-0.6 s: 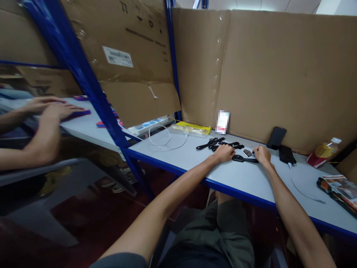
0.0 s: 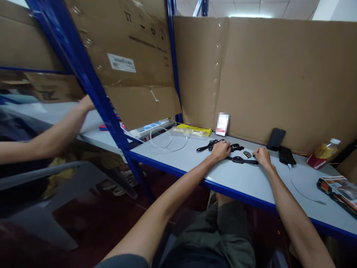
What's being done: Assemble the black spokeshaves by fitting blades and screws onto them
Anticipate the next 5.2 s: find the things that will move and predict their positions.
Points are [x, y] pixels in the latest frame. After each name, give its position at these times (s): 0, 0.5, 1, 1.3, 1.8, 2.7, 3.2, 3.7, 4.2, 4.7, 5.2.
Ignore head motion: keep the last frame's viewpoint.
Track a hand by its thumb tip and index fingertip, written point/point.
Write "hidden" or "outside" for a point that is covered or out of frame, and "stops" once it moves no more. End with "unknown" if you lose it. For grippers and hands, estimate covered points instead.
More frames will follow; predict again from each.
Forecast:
black spokeshave: [230, 148] [230, 148] [229, 148] [229, 144] [234, 144] [239, 160] [239, 160] stops
left hand: [229, 147]/[229, 149] [227, 149]/[227, 148] [226, 147]/[226, 146] [224, 144]/[225, 142] [229, 144]/[230, 143] [235, 158]/[237, 158] [236, 157]/[237, 157] [236, 157]/[238, 157] [236, 157]/[237, 158] [236, 157]/[237, 157] [233, 149]/[229, 153]
right hand: [253, 152]/[254, 153] [256, 149]/[257, 151] [255, 149]/[255, 150] [242, 163]/[242, 160] [255, 151]/[254, 150] [244, 155]/[248, 152] [248, 154]/[251, 151] [248, 158]/[252, 157] [248, 153]/[251, 154] [253, 149]/[255, 154] [243, 153]/[242, 154]

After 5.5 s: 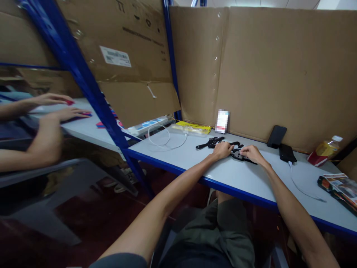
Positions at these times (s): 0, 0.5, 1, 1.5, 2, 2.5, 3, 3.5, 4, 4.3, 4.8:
right hand: [240, 154]/[240, 155] [240, 155]/[240, 158] [241, 157]/[240, 159] [243, 157]/[240, 159] [243, 157]/[242, 159] [243, 158]/[242, 159] [242, 157]/[241, 160] [242, 157]/[241, 160] [265, 150]/[262, 148] [265, 152]/[262, 148] [261, 156]/[262, 156]

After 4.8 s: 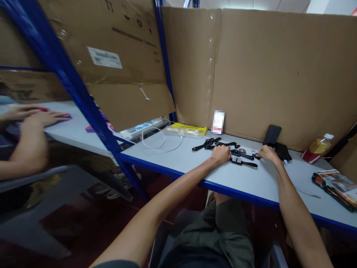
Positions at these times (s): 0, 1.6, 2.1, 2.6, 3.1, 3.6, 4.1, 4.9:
small cap plate with screw: [256, 156] [255, 153] [257, 155] [259, 159] [257, 157] [241, 153] [235, 153] [234, 152]
left hand: [229, 151]/[226, 154] [229, 151]/[226, 153] [228, 151]/[226, 154] [228, 152]/[226, 154] [228, 152]/[226, 154] [231, 150]/[227, 154] [236, 151]/[230, 155] [233, 151]/[229, 155]
right hand: [257, 155]/[258, 155] [256, 152]/[254, 153] [258, 156]/[258, 156] [255, 161]/[258, 159] [257, 158]/[258, 159] [242, 155]/[241, 154] [240, 157]/[238, 156] [238, 156]/[235, 159]

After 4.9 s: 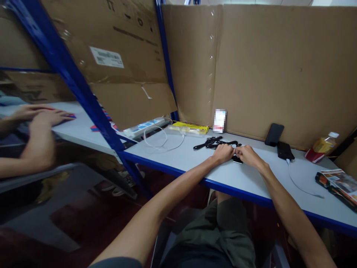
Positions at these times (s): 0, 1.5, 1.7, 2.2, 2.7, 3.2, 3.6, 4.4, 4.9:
right hand: [239, 154]/[237, 158] [242, 154]/[241, 155] [241, 155]/[241, 158] [240, 154]/[239, 158] [239, 154]/[238, 158] [236, 151]/[237, 157] [236, 152]/[235, 156] [240, 147]/[240, 153] [239, 148]/[239, 154]

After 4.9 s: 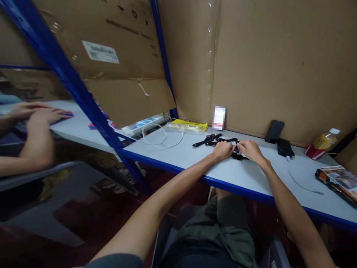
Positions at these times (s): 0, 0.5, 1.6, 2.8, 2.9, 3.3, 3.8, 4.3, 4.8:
left hand: [235, 146]/[230, 151] [235, 146]/[230, 151] [235, 146]/[230, 151] [236, 146]/[230, 151] [238, 148]/[232, 152] [239, 152]/[235, 154] [237, 148]/[233, 151] [235, 146]/[231, 151] [234, 147]/[230, 151]
right hand: [239, 145]/[238, 151] [239, 146]/[238, 151] [241, 147]/[240, 150] [243, 161]/[242, 159] [243, 160]/[243, 159] [243, 161]/[244, 160] [242, 160]/[240, 158] [240, 153]/[238, 151] [237, 153]/[240, 153]

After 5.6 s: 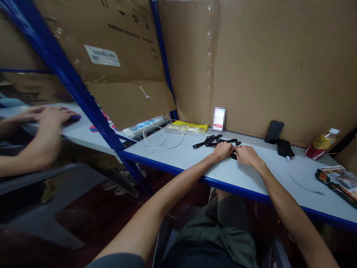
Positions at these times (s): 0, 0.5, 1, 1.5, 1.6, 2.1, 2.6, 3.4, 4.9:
black spokeshave: hidden [236, 149] [236, 149] [236, 149] [236, 149] [239, 152] [242, 159] [240, 154] [239, 155]
black spokeshave: [235, 156] [237, 157] [237, 158] [257, 143] [261, 145] [260, 151] stops
small cap plate with screw: [237, 154] [237, 155] [237, 156] [257, 142] [261, 143] [261, 149] hidden hidden [262, 150]
left hand: [233, 147]/[230, 152] [231, 140]/[229, 146] [225, 134]/[223, 140] [225, 141]/[226, 142] [228, 144]/[229, 145] [231, 153]/[235, 152] [231, 157]/[238, 157] [232, 153]/[235, 153] [229, 146]/[231, 148]
right hand: [236, 153]/[237, 153] [243, 145]/[243, 150] [235, 164]/[237, 157] [252, 143]/[255, 143] [256, 145]/[260, 144] [259, 149]/[261, 150] [243, 153]/[244, 148] [243, 147]/[243, 148] [242, 145]/[238, 143]

